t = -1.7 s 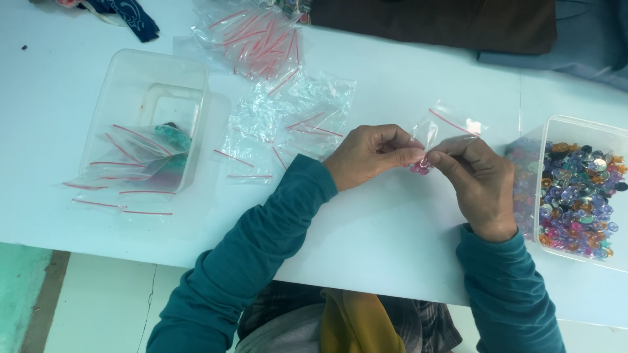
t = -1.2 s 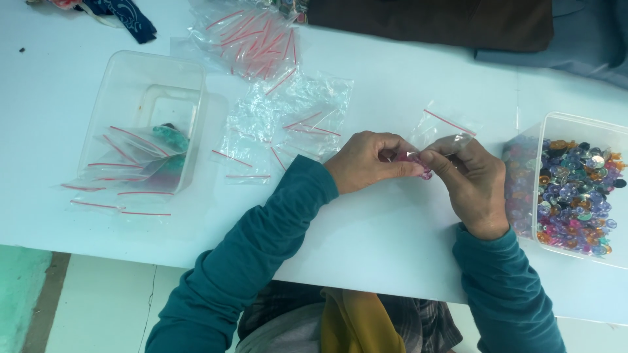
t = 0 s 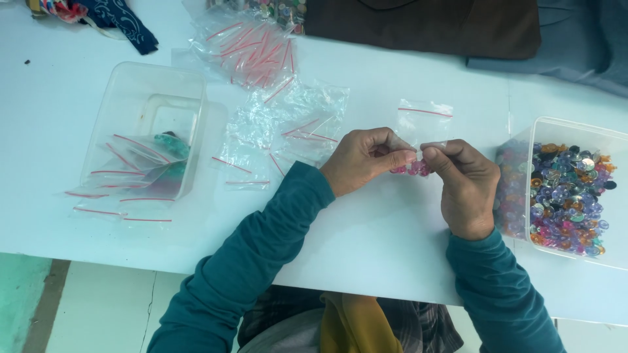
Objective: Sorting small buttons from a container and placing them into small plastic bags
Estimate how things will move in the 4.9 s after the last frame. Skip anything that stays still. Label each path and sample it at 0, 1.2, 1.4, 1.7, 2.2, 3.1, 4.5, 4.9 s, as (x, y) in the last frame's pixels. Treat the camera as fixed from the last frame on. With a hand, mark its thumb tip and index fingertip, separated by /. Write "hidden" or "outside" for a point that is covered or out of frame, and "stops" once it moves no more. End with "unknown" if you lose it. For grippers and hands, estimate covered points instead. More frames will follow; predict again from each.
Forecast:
small zip bag of pink buttons: (421, 137) (437, 163) (434, 159) (433, 150) (420, 155) (414, 160) (416, 156) (409, 152)
left hand: (413, 158)/(412, 156) (422, 183)/(414, 180) (423, 177)/(414, 174) (422, 169)/(419, 167) (414, 153)/(413, 144) (418, 160)/(418, 150) (412, 148)/(411, 146) (409, 140)/(407, 135)
right hand: (427, 150)/(424, 149) (418, 156)/(422, 151) (416, 160)/(419, 150) (432, 149)/(435, 145) (428, 151)/(430, 149) (435, 148)/(434, 148) (394, 165)/(396, 160) (389, 163)/(391, 158)

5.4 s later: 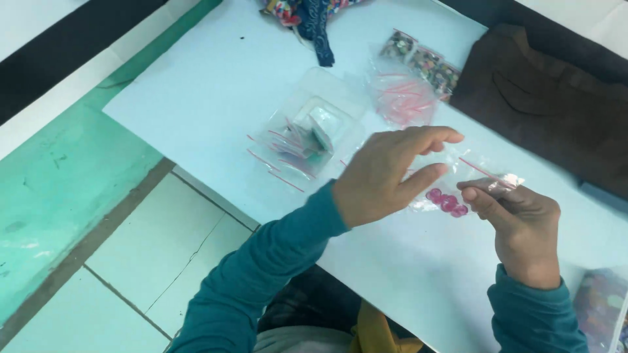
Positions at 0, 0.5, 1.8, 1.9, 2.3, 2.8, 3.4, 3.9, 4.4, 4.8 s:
small zip bag of pink buttons: (466, 186) (349, 97) (310, 114) (311, 115) (318, 119) (327, 124) (339, 131) stops
left hand: (445, 169)/(456, 136) (278, 133)/(299, 116) (287, 122)/(293, 118) (286, 120)/(300, 110) (281, 139)/(309, 125) (320, 135)/(349, 116) outside (621, 315)/(606, 317) outside/(615, 303) outside
right hand: (467, 192)/(467, 195) (344, 99)/(345, 92) (338, 108)/(325, 94) (340, 103)/(328, 91) (317, 147)/(309, 103) (399, 162)/(393, 124) outside outside outside outside

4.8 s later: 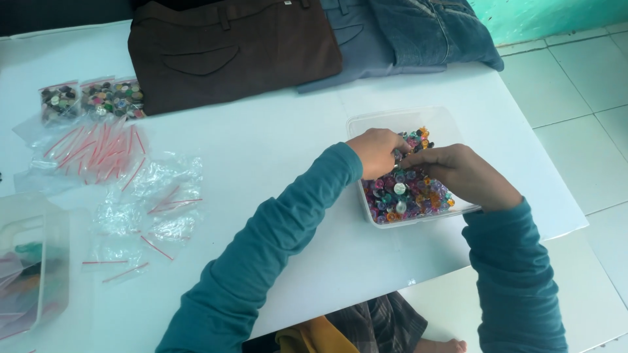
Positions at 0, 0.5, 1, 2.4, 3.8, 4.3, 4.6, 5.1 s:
shiny silver button: hidden hidden hidden (345, 170) (277, 177) stops
left hand: (388, 152)/(402, 149) (388, 163)/(402, 156) (399, 170)/(391, 173) (338, 174)/(343, 170) (266, 169)/(267, 162) (343, 185)/(347, 179) (386, 187)/(385, 188) (384, 182)/(388, 173)
right hand: (429, 168)/(400, 161) (439, 175)/(419, 176) (405, 177)/(396, 163) (418, 165)/(408, 162) (289, 169)/(279, 161) (386, 185)/(382, 172) (407, 188)/(403, 176) (406, 188)/(406, 179)

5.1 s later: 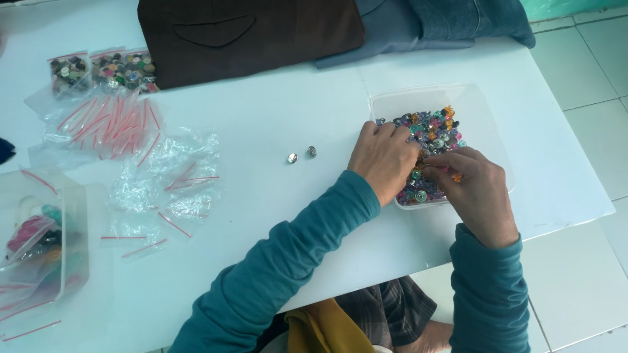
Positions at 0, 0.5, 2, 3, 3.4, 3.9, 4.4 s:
pale shiny silver button: hidden (302, 165) (301, 186) stops
small silver button: hidden (368, 182) (315, 170) stops
dark silver button: hidden hidden hidden hidden (391, 176) (317, 200) (311, 199)
left hand: (403, 165)/(408, 155) (296, 173)/(294, 165) (407, 172)/(410, 164) (419, 155)/(419, 146) (321, 181)/(317, 186) (305, 215)/(303, 214) (303, 211)/(299, 205)
right hand: (428, 170)/(428, 161) (363, 188)/(363, 177) (447, 150)/(443, 140) (437, 146)/(441, 142) (388, 178)/(395, 168) (318, 199)/(318, 198) (320, 195)/(315, 192)

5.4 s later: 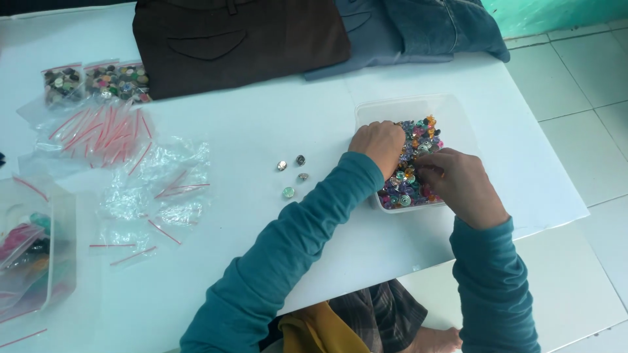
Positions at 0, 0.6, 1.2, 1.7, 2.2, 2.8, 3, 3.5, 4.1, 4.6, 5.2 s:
dark round metal button: hidden hidden (333, 220) (312, 227) stops
small silver button: hidden hidden hidden hidden hidden hidden hidden hidden hidden (305, 142) (285, 146)
small silver button: hidden hidden hidden hidden hidden hidden hidden (447, 151) (452, 145) (363, 154) (294, 143)
left hand: (392, 151)/(391, 153) (398, 144)/(401, 145) (295, 224)/(293, 223) (293, 235)/(290, 229) (315, 210)/(314, 200) (412, 146)/(416, 150) (414, 137)/(420, 142) (408, 141)/(414, 145) (428, 159)/(428, 149) (302, 147)/(303, 140) (282, 149)/(284, 142)
right hand: (424, 172)/(419, 160) (430, 164)/(419, 148) (331, 223)/(320, 207) (309, 228)/(298, 218) (350, 234)/(338, 227) (432, 189)/(429, 183) (432, 185)/(426, 178) (456, 152)/(453, 148) (459, 143)/(455, 143) (368, 156)/(367, 148) (300, 139)/(300, 136)

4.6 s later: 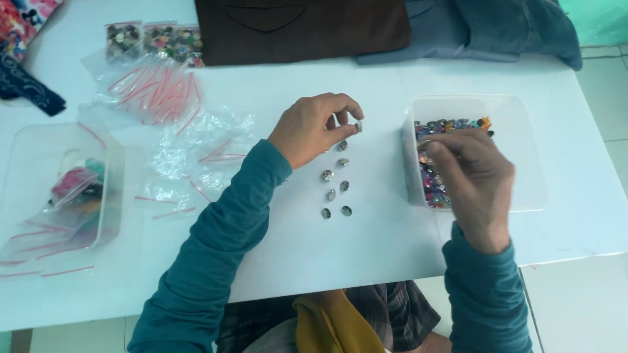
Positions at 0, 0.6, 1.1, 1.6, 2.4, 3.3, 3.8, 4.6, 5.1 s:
small silver button: (358, 126) (331, 129) (324, 128) stops
small silver button: (423, 145) (341, 127) (335, 123) stops
empty clear zip bag: hidden hidden hidden (206, 168) (219, 152) (296, 143) (299, 146) (295, 159) (296, 152)
left hand: (356, 130)/(358, 124) (327, 132)/(330, 126) (299, 132)/(305, 117) (186, 167)/(190, 157) (205, 139)/(212, 137) (303, 147)/(296, 137) (302, 149)/(292, 149) (314, 184)/(311, 134) (310, 171)/(302, 128)
right hand: (428, 147)/(428, 139) (348, 124)/(348, 121) (330, 122)/(327, 116) (221, 164)/(216, 150) (226, 188)/(222, 181) (317, 140)/(314, 135) (304, 165)/(308, 145) (307, 169)/(308, 170) (335, 130)/(337, 113)

